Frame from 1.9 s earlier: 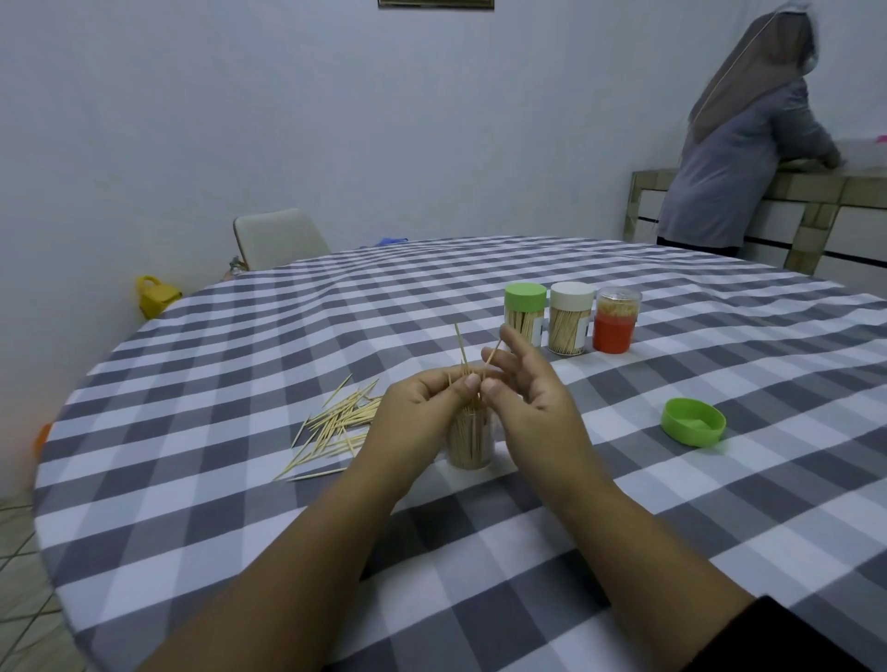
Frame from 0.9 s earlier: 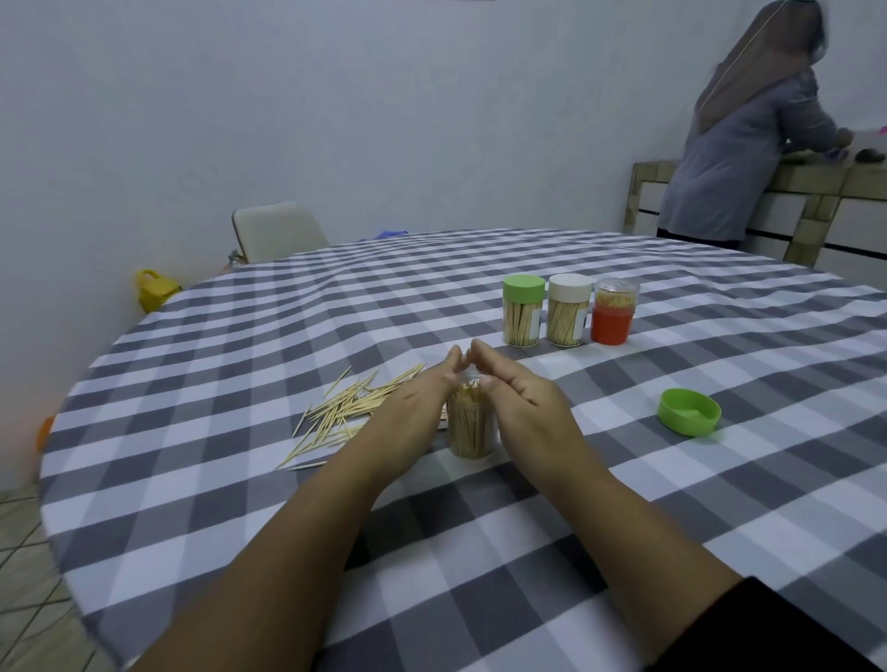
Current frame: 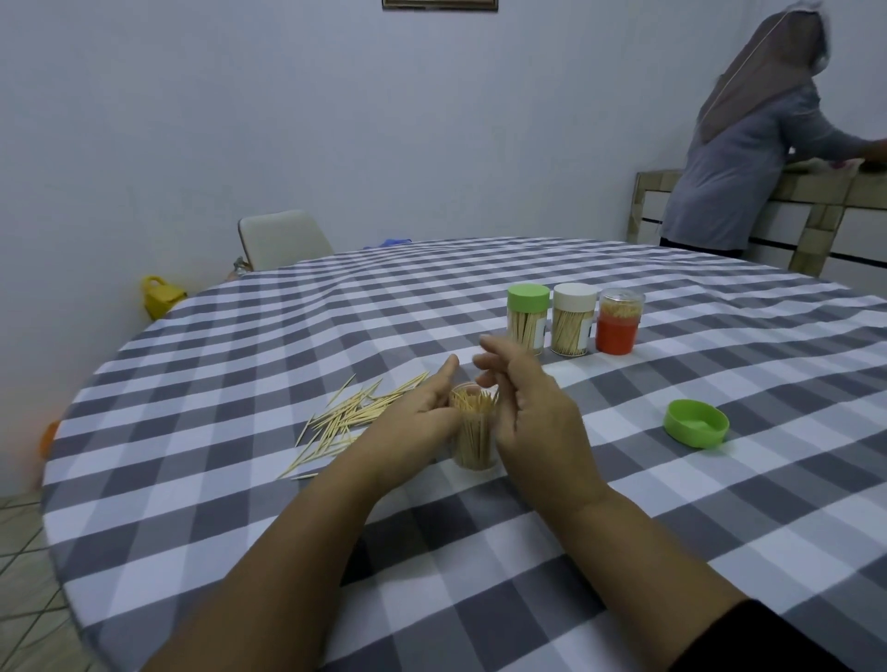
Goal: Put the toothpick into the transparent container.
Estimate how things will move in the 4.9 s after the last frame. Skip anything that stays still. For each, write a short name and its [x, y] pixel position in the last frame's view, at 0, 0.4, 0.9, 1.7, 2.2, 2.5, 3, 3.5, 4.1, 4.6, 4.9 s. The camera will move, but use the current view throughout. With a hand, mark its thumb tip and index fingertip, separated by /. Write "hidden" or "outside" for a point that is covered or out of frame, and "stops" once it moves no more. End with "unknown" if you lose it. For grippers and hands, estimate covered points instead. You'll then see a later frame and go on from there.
transparent toothpick container: [474, 428] [472, 444] [461, 435] [453, 435] [452, 435] [451, 434] [450, 434] [466, 425] stops
bunch of wooden toothpicks: hidden hidden hidden hidden hidden hidden hidden hidden [378, 331] [445, 366] [459, 391]
left hand: [460, 417]/[460, 350] [473, 446]/[448, 351] [430, 440]/[432, 357] [357, 426]/[371, 419] [380, 419]/[381, 413] [373, 412]/[389, 361] [394, 423]/[401, 360] [407, 402]/[408, 379] [384, 325]/[387, 310] [457, 357]/[461, 346] [465, 357]/[471, 349]
right hand: [487, 376]/[479, 334] [461, 396]/[448, 377] [451, 415]/[450, 362] [433, 457]/[461, 354] [431, 458]/[457, 354] [433, 456]/[456, 355] [431, 455]/[456, 355] [442, 446]/[474, 347] stops

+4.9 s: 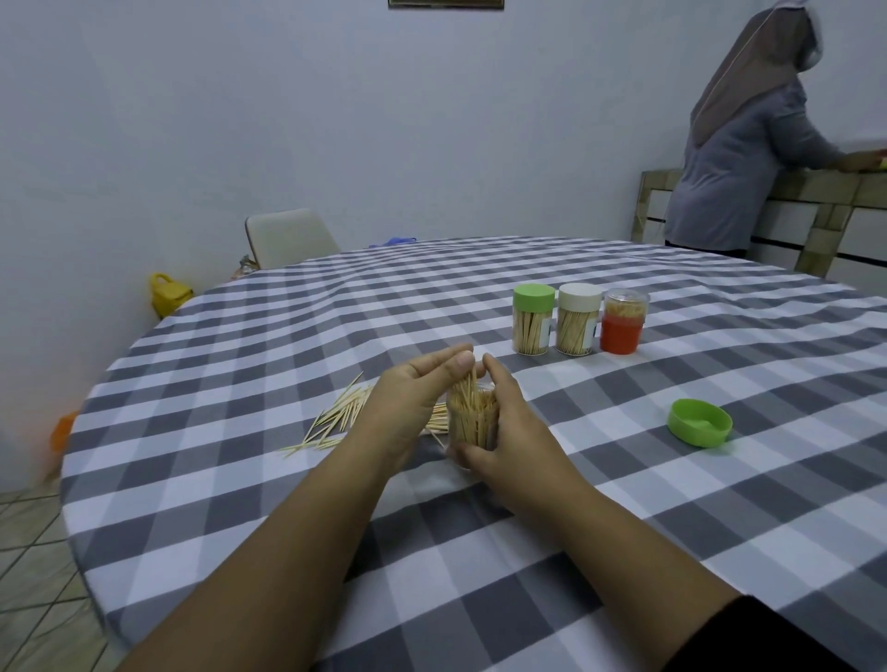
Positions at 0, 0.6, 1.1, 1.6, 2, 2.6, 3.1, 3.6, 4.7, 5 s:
transparent toothpick container: [473, 425] [480, 423] [495, 419] [513, 409] [509, 409] [494, 413] [477, 417] [476, 424] hidden hidden
bunch of wooden toothpicks: hidden hidden hidden [444, 415] [464, 412] [449, 380] [401, 325] [474, 371] hidden hidden
left hand: [472, 356]/[478, 348] [487, 367]/[492, 369] [502, 380]/[515, 370] [441, 434]/[446, 386] [444, 407]/[454, 387] [433, 398]/[449, 370] [403, 315]/[411, 297] [483, 366]/[494, 353] [493, 447]/[506, 385] [485, 433]/[508, 393]
right hand: [447, 441]/[482, 346] [452, 442]/[508, 332] [459, 432]/[520, 327] [484, 427]/[550, 327] [484, 430]/[545, 329] [470, 434]/[524, 331] [449, 447]/[495, 341] [453, 442]/[500, 338] [466, 387]/[457, 350] [469, 388]/[467, 366]

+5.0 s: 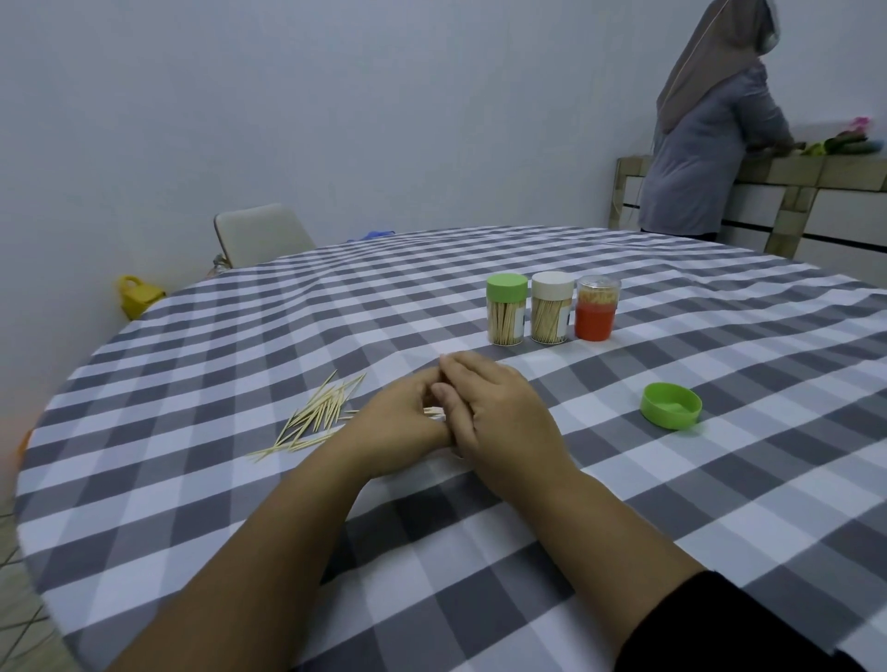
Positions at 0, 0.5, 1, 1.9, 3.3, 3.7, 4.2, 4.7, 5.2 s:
transparent toothpick container: hidden [460, 404] [461, 404] [461, 404] [432, 410] [430, 410] [430, 411] [446, 405] [445, 405]
bunch of wooden toothpicks: [319, 410] [319, 410] [319, 410] [319, 410] [355, 391] [356, 398] [370, 398] [368, 306] [421, 332]
left hand: [459, 427]/[480, 386] [457, 417]/[474, 355] [458, 420]/[471, 361] [466, 419]/[457, 346] [339, 407]/[353, 385] [330, 419]/[331, 411] [343, 414]/[347, 404] [372, 310]/[373, 296] [423, 337]/[431, 325]
right hand: [440, 382]/[439, 360] [444, 386]/[450, 334] [441, 386]/[441, 334] [449, 386]/[465, 346] [419, 433]/[452, 348] [419, 434]/[450, 350] [420, 438]/[451, 351] [438, 429]/[466, 343] [438, 427]/[466, 343]

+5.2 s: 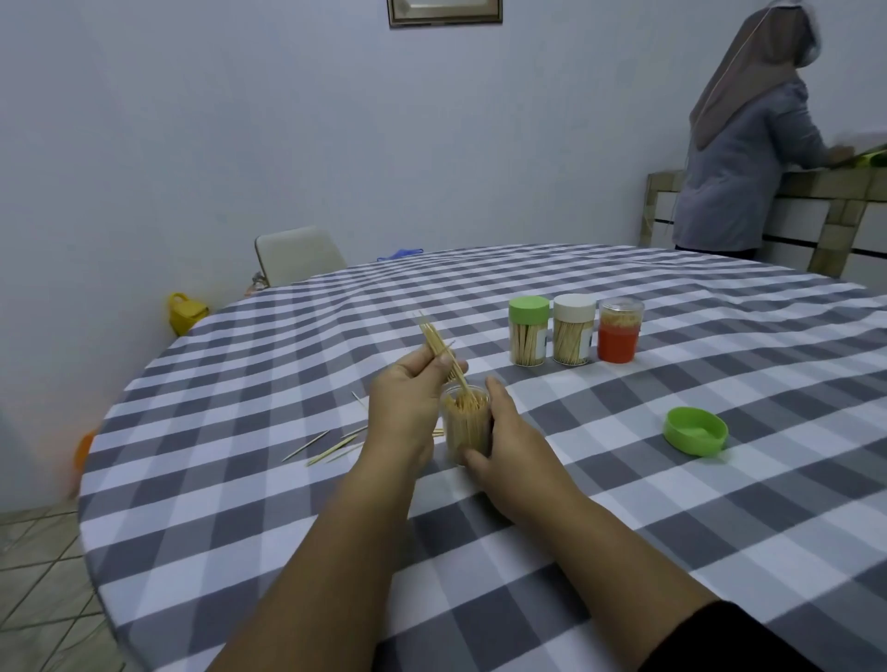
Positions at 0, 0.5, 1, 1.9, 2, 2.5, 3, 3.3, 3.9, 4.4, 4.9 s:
transparent toothpick container: [466, 424] [478, 430] [478, 430] [516, 430] [515, 429] [509, 429] [500, 427] [494, 426] [491, 416] [475, 424] [476, 424]
bunch of wooden toothpicks: [442, 355] [466, 365] [480, 376] [512, 390] [512, 389] hidden hidden hidden hidden hidden hidden
bunch of wooden toothpicks: hidden hidden hidden [380, 432] [380, 432] [380, 432] [380, 432] [380, 432] [380, 432] [380, 432] [407, 432]
left hand: [445, 359]/[453, 346] [470, 360]/[485, 351] [471, 389]/[492, 360] [531, 430]/[493, 361] [532, 432]/[496, 358] [521, 434]/[533, 386] [501, 427]/[481, 353] [502, 420]/[469, 351] [490, 441]/[482, 382] [332, 437]/[306, 454] [387, 416]/[398, 415]
right hand: [459, 446]/[487, 364] [481, 385]/[469, 341] [475, 390]/[462, 383] [534, 366]/[524, 333] [532, 370]/[515, 344] [513, 379]/[506, 331] [487, 393]/[478, 374] [490, 383]/[475, 365] [479, 417]/[502, 347] [468, 435]/[490, 359] [466, 435]/[488, 359]

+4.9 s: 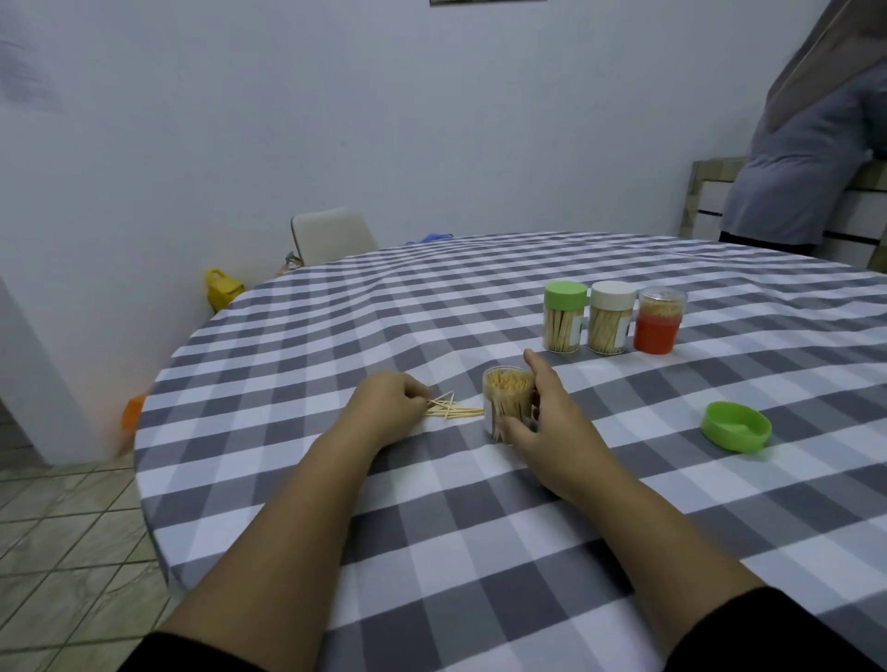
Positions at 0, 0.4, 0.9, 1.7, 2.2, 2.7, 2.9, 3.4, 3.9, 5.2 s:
transparent toothpick container: [509, 405] [508, 401] [522, 400] [528, 400] [526, 400] [530, 400] [528, 402] [517, 402] [520, 405] [519, 415]
bunch of wooden toothpicks: [441, 407] [436, 405] [460, 416] [488, 411] [487, 401] [467, 378] [434, 336] [505, 329] [529, 360] hidden
left hand: [418, 393]/[429, 393] [397, 380]/[395, 397] [462, 387]/[451, 405] [468, 410]/[468, 396] [462, 412]/[462, 390] [445, 383]/[455, 380] [430, 342]/[436, 338] [500, 331]/[508, 322] [523, 358]/[534, 356] [418, 428]/[405, 428]
right hand: [498, 415]/[523, 342] [495, 412]/[522, 340] [511, 410]/[541, 334] [514, 412]/[546, 335] [513, 410]/[544, 340] [522, 410]/[551, 346] [518, 411]/[545, 347] [507, 412]/[531, 344] [509, 408]/[535, 339] [513, 379]/[511, 346]

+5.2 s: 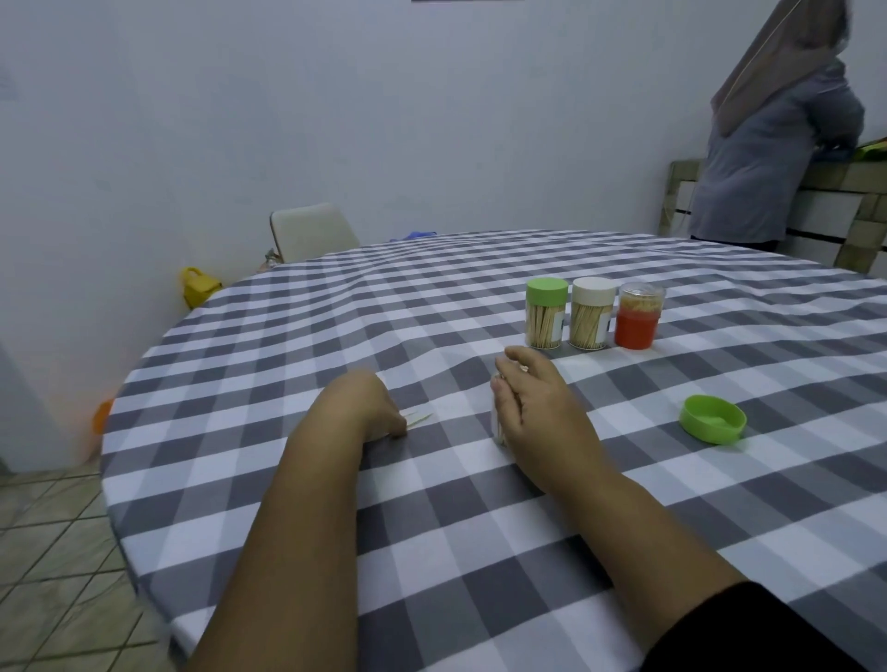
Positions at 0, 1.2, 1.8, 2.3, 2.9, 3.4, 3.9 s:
transparent toothpick container: [502, 412] [512, 407] [521, 408] [504, 404] [515, 403] [510, 404] [525, 405]
few wooden toothpicks: [413, 423] [478, 353] [522, 373] hidden hidden hidden hidden
left hand: [400, 427]/[387, 427] [473, 358]/[474, 339] [509, 356]/[516, 356] [525, 421]/[514, 375] [535, 421]/[525, 373] [523, 421]/[521, 375] [545, 422]/[531, 372]
right hand: [496, 375]/[493, 343] [489, 395]/[504, 334] [493, 399]/[529, 318] [501, 380]/[492, 347] [505, 384]/[492, 352] [506, 382]/[507, 346] [518, 369]/[531, 331]

